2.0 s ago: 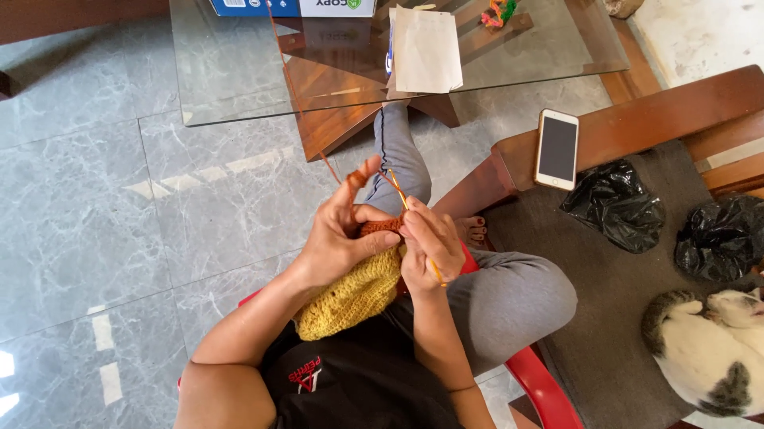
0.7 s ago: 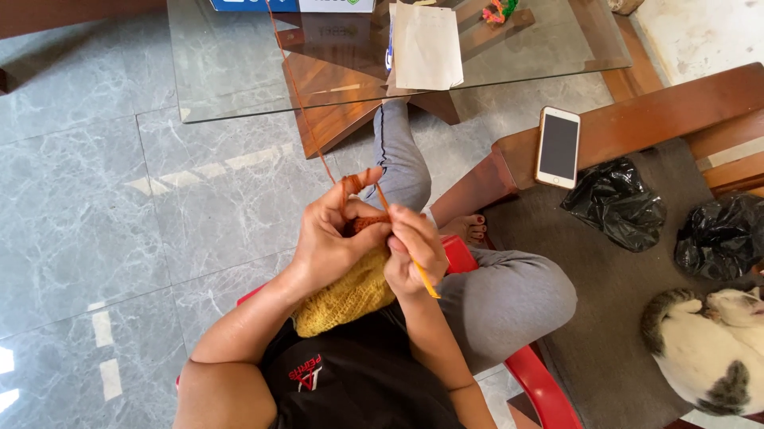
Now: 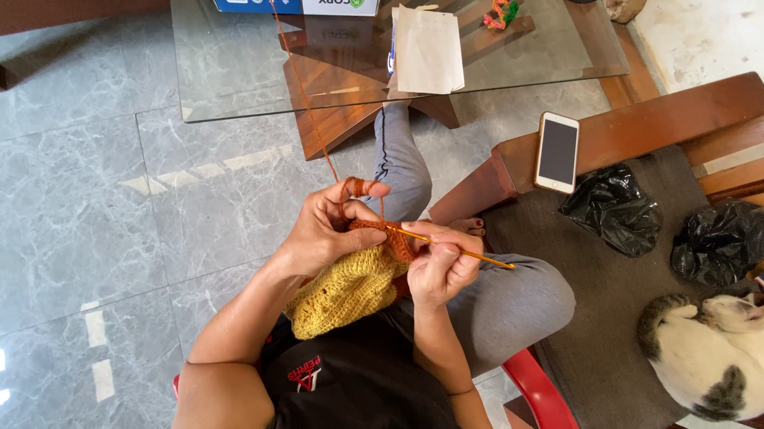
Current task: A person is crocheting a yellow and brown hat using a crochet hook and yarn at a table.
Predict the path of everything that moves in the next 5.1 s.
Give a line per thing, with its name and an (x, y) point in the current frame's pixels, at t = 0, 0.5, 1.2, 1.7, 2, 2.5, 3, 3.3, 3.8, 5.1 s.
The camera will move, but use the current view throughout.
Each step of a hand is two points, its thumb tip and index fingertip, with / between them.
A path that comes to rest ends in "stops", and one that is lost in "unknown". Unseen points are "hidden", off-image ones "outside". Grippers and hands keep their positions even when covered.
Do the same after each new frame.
yellow and brown crocheted hat: (351, 281) (351, 284) (353, 286) (354, 285) (353, 286) (350, 283) (352, 286) (350, 284) (351, 284) (412, 196)
orange crochet hook: (450, 248) (439, 236) (440, 228) (425, 240) (407, 230) (448, 246) (411, 230) (425, 238) (457, 239) (462, 201)
left hand: (387, 240)/(387, 188) (396, 244)/(394, 204) (369, 245)/(365, 149) (395, 236)/(351, 157) (396, 237)/(343, 152) (379, 239)/(359, 147) (403, 236)/(362, 152) (386, 243)/(378, 162) (379, 240)/(391, 181) (412, 215)/(412, 157)
right hand: (457, 248)/(437, 242) (446, 235)/(429, 231) (455, 225)/(436, 228) (420, 235)/(410, 231) (398, 229)/(402, 221) (457, 248)/(442, 246) (400, 231)/(404, 224) (428, 242)/(412, 229) (477, 244)/(458, 240) (456, 192)/(447, 192)

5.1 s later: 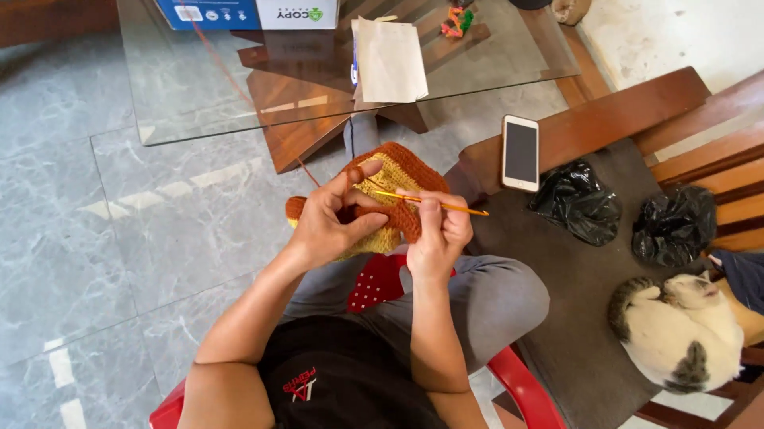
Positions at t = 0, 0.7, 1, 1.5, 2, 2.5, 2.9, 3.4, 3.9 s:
yellow and brown crocheted hat: (382, 200) (368, 197) (370, 200) (377, 192) (374, 194) (379, 200) (381, 203) (379, 191) (363, 199)
orange crochet hook: (431, 203) (429, 208) (439, 213) (389, 226) (443, 223) (444, 210) (446, 210) (396, 228) (444, 228)
brown yarn strand: (303, 167) (289, 165) (289, 167) (292, 163) (288, 169) (269, 139) (291, 168) (298, 164) (289, 168)
left hand: (384, 219)/(380, 163) (375, 233)/(372, 177) (375, 232)/(379, 188) (374, 210)/(357, 159) (377, 227)/(377, 199) (354, 199)/(341, 202) (353, 254)/(361, 181) (386, 217)/(335, 142) (374, 228)/(366, 163)
right hand: (425, 193)/(416, 194) (446, 204)/(436, 206) (450, 209)/(440, 211) (378, 221)/(385, 220) (453, 223)/(446, 219) (454, 207)/(450, 203) (458, 207)/(454, 202) (381, 220)/(388, 220) (455, 230)/(450, 230)

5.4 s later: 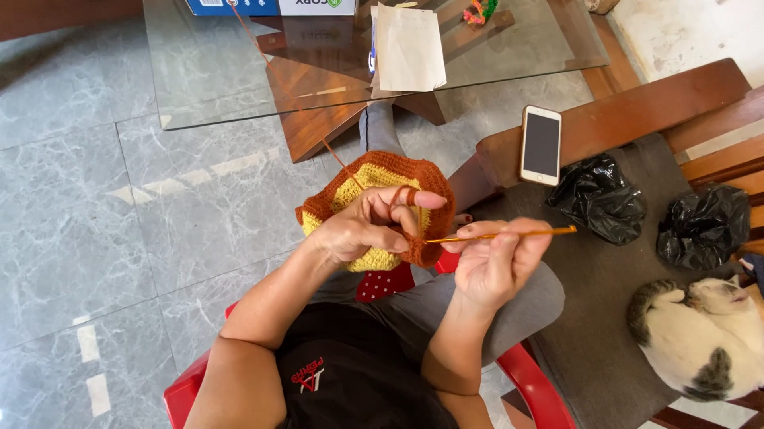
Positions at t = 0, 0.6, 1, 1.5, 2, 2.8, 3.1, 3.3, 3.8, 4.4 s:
yellow and brown crocheted hat: (376, 205) (390, 209) (389, 213) (391, 203) (389, 203) (386, 206) stops
orange crochet hook: (499, 236) (488, 213) (487, 220) (473, 231) (463, 219) (471, 207) (480, 214) (480, 214) (452, 238) (470, 247)
brown yarn strand: (332, 153) (332, 153) (328, 153) (333, 151) (331, 154) (331, 151) (328, 155) (328, 154) (322, 164) (324, 156)
left hand: (408, 251)/(438, 199) (418, 209)/(428, 203) (363, 193)/(393, 202) (436, 236)/(404, 143) (430, 223)/(382, 132) (419, 233)/(410, 156) (413, 236)/(414, 167) (410, 236)/(414, 168) (403, 208)/(395, 156) (407, 223)/(403, 158)
right hand: (515, 235)/(512, 236) (493, 212)/(492, 214) (498, 219)/(493, 218) (474, 220)/(457, 210) (441, 206)/(453, 214) (481, 207)/(480, 208) (498, 212)/(488, 211) (496, 213)/(486, 212) (446, 228)/(446, 226) (473, 249)/(471, 245)

